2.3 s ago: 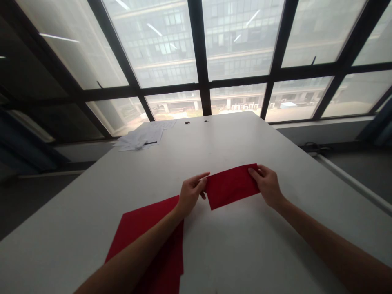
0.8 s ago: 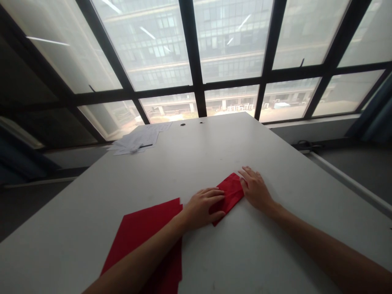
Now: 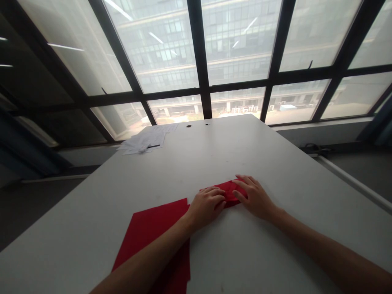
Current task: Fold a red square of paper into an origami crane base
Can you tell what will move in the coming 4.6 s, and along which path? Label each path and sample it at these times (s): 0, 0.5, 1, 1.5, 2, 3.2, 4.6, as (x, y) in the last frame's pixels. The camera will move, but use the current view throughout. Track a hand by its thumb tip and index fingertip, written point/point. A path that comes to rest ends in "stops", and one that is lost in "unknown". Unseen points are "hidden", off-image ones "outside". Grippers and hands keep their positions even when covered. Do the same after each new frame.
red origami paper square: (229, 194) (225, 188) (227, 184) (229, 190) (229, 191) (233, 198) (230, 193)
left hand: (225, 202)/(229, 203) (211, 181)/(214, 186) (208, 182)/(206, 173) (213, 185)/(207, 175) (214, 188)/(213, 178) (214, 188)/(210, 188) (226, 200)/(220, 180)
right hand: (235, 191)/(232, 182) (236, 191)/(234, 183) (246, 186)/(242, 177) (247, 181)/(249, 171) (246, 185)/(245, 179) (248, 179)/(245, 178) (234, 197)/(233, 180)

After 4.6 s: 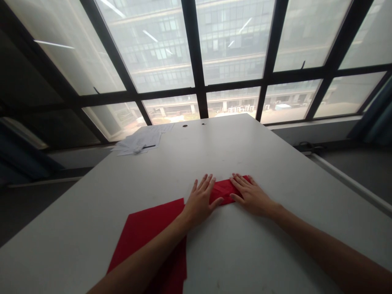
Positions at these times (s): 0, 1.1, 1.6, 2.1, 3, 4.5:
red origami paper square: (226, 192) (223, 194) (232, 179) (226, 192) (227, 196) (229, 193)
left hand: (222, 199)/(216, 179) (221, 198)/(218, 184) (206, 182)/(210, 176) (189, 178)/(190, 170) (215, 193)/(218, 192) (214, 192)/(218, 189)
right hand: (230, 195)/(230, 178) (234, 192)/(227, 189) (247, 179)/(236, 171) (247, 188)/(234, 192) (238, 188)/(232, 188) (246, 182)/(243, 184)

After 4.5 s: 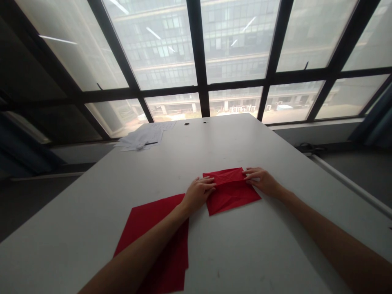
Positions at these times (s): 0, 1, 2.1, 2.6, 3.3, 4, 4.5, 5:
red origami paper square: (229, 190) (222, 187) (224, 190) (224, 190) (224, 188) (223, 183) (223, 173) (227, 174)
left hand: (215, 188)/(219, 186) (211, 182)/(216, 172) (213, 188)/(217, 184) (212, 181)/(215, 180) (212, 182)/(216, 181) (210, 178)/(213, 177) (205, 174)/(207, 173) (209, 175)/(211, 174)
right hand: (246, 180)/(243, 181) (230, 194)/(228, 182) (236, 185)/(234, 187) (237, 179)/(236, 183) (238, 179)/(236, 182) (238, 176)/(247, 165) (236, 177)/(243, 165) (238, 175)/(239, 164)

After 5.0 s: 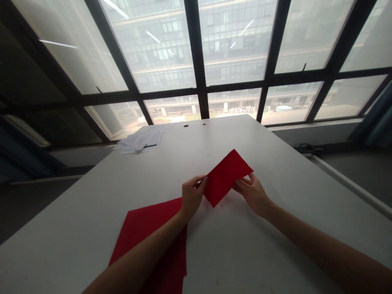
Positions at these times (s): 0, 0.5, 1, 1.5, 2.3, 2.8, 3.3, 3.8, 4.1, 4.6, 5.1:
red origami paper square: (227, 177) (228, 177) (227, 178) (224, 187) (222, 195) (225, 193) (226, 195) (229, 187) (228, 185) (226, 186) (226, 191)
left hand: (208, 178)/(210, 177) (209, 179)/(211, 178) (209, 179)/(211, 177) (212, 183)/(215, 179) (217, 188)/(216, 188) (224, 198)/(221, 189) (225, 197)/(218, 186) (224, 196)/(225, 185) (231, 205)/(226, 184) (218, 189)/(219, 179) (222, 192)/(219, 190)
right hand: (238, 178)/(239, 167) (235, 179)/(234, 174) (240, 174)/(233, 173) (240, 173)/(237, 175) (229, 189)/(228, 190) (231, 185)/(230, 186) (230, 189)/(231, 190) (236, 184)/(234, 185) (236, 185)/(233, 183) (237, 180)/(237, 179) (230, 194)/(226, 185)

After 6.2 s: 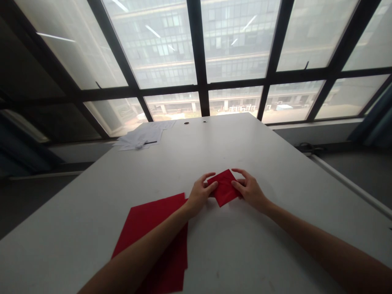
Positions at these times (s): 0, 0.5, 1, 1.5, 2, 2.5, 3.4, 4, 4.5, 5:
left hand: (220, 182)/(216, 174) (221, 184)/(218, 172) (221, 183)/(223, 181) (219, 187)/(222, 180) (231, 210)/(234, 190) (230, 204)/(222, 182) (222, 198)/(228, 189) (219, 194)/(224, 182) (221, 195)/(219, 180) (225, 199)/(224, 182)
right hand: (232, 181)/(231, 171) (233, 181)/(233, 171) (233, 181)/(232, 175) (236, 185)/(233, 178) (239, 183)/(234, 175) (229, 194)/(227, 178) (239, 183)/(236, 177) (236, 191)/(228, 193) (230, 199)/(222, 189) (231, 201)/(223, 190)

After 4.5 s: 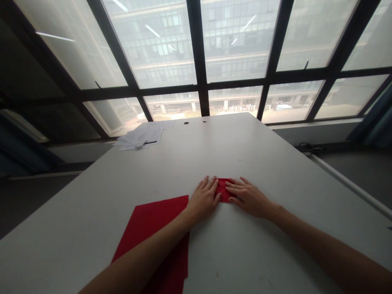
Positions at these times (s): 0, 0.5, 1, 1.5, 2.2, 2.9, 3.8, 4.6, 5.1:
left hand: (220, 194)/(219, 180) (225, 199)/(224, 182) (221, 196)/(221, 182) (223, 196)/(228, 191) (216, 191)/(216, 173) (214, 190)/(220, 180) (224, 199)/(227, 188) (224, 199)/(227, 187) (228, 204)/(224, 183)
right hand: (229, 199)/(222, 189) (230, 201)/(222, 190) (236, 188)/(229, 185) (229, 196)/(224, 200) (233, 193)/(225, 192) (232, 192)/(226, 192) (236, 185)/(229, 177) (230, 195)/(225, 179) (231, 195)/(224, 183)

